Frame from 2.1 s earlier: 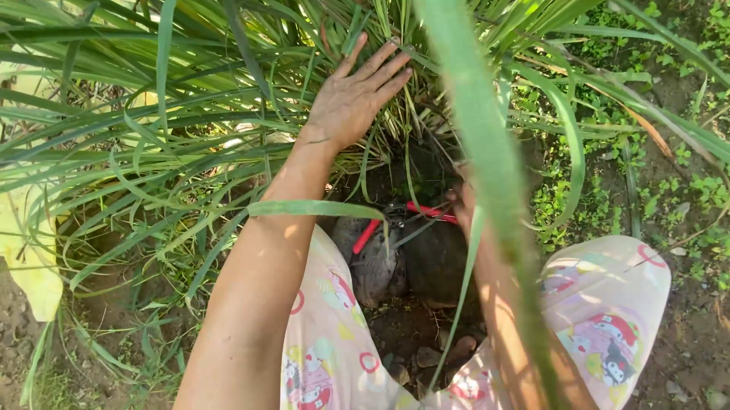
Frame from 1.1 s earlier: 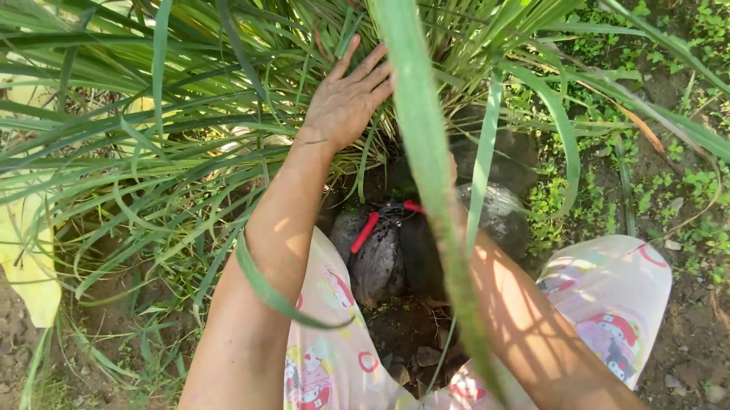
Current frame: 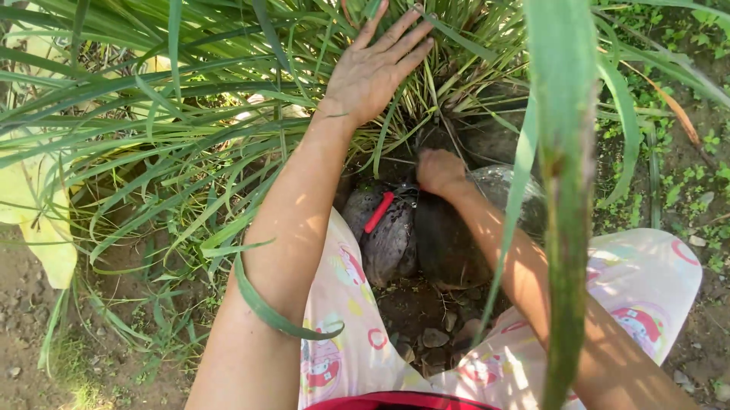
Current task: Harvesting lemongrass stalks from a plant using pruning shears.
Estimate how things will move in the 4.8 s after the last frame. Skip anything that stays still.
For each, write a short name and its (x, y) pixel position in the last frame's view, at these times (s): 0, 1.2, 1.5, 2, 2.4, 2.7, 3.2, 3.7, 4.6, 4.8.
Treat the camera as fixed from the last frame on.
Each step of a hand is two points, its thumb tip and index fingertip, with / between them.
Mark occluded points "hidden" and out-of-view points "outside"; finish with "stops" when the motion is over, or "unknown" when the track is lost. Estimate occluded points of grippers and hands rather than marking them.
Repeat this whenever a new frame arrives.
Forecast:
bunch of dry brown lemongrass leaves: (438, 139) (514, 119) (449, 128) (521, 47) (488, 54) (459, 78) (479, 66) (466, 70) (499, 75) (480, 58)
left hand: (400, 68)/(430, 39) (392, 82)/(424, 53) (394, 91)/(424, 65) (401, 97)/(416, 66) (420, 80)/(456, 31) (427, 85)/(422, 82) (437, 73)/(452, 52) (456, 61)/(451, 44) (432, 69)/(451, 57) (424, 76)/(450, 60)
right hand: (422, 162)/(428, 162) (495, 128)/(482, 124) (441, 132)/(444, 147) (519, 55)/(507, 35) (483, 60)/(485, 42) (457, 101)/(455, 73) (464, 79)/(466, 65) (450, 77)/(456, 80) (479, 73)/(479, 69) (463, 61)/(478, 56)

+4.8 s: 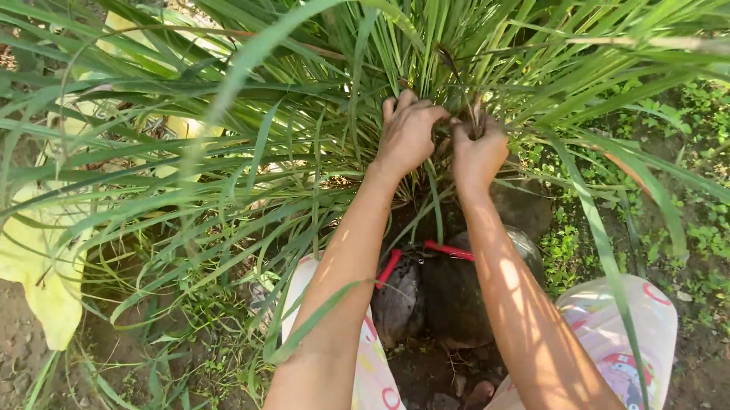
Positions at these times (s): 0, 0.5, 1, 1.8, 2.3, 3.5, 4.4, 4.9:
bunch of dry brown lemongrass leaves: (472, 116) (473, 160) (474, 158) (468, 151) (451, 125) (451, 146) (481, 154) (434, 129)
left hand: (425, 132)/(447, 118) (430, 126)/(448, 109) (450, 155)/(463, 132) (435, 109)/(442, 103) (424, 125)/(438, 106) (431, 118)/(430, 107) (429, 119)/(428, 110) (428, 122)/(421, 117)
right hand: (458, 119)/(470, 115) (455, 170)/(454, 167) (462, 163)/(460, 161) (458, 152)/(465, 148) (442, 124)/(451, 123) (438, 143)/(451, 132) (463, 160)/(467, 160) (428, 133)/(438, 134)

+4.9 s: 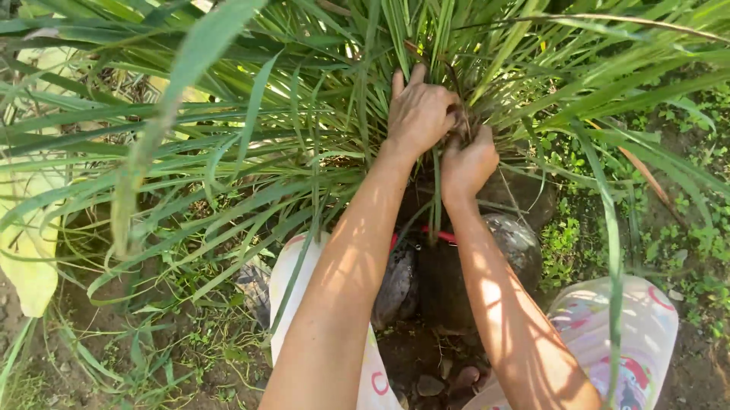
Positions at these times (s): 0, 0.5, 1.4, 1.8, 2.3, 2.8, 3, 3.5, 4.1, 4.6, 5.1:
bunch of dry brown lemongrass leaves: (465, 125) (478, 153) (507, 177) (489, 127) (488, 114) (459, 156) (482, 128) (470, 115) (483, 142) (490, 172) (457, 123)
left hand: (461, 117)/(454, 111) (459, 104)/(451, 102) (409, 169)/(434, 134) (402, 166)/(401, 137) (401, 171)/(394, 149) (435, 157)/(448, 125) (423, 159)/(441, 119) (426, 159)/(431, 130) (465, 119)/(465, 109) (453, 99)/(443, 97) (450, 102)/(445, 95)
right hand: (459, 129)/(468, 131) (462, 152)/(467, 150) (464, 189)/(486, 185) (472, 131)/(474, 127) (484, 122)/(478, 111) (445, 158)/(439, 156) (467, 125)/(459, 126) (454, 114)/(459, 103) (468, 138)/(469, 130) (474, 170)/(477, 166) (452, 124)/(462, 123)

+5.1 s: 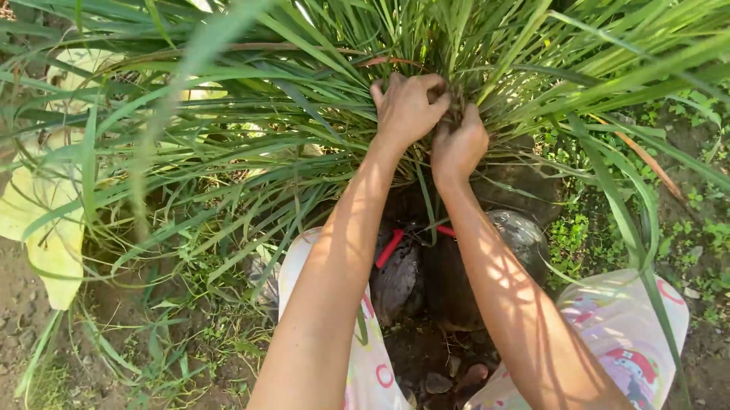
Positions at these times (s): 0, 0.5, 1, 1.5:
bunch of dry brown lemongrass leaves: (454, 114) (456, 146) (478, 134) (457, 123)
left hand: (446, 93)/(441, 86) (435, 89)/(430, 79) (433, 90)/(429, 82) (431, 92)/(423, 91)
right hand: (450, 115)/(459, 114) (456, 145)/(461, 138) (464, 137)/(474, 118) (454, 130)/(449, 123)

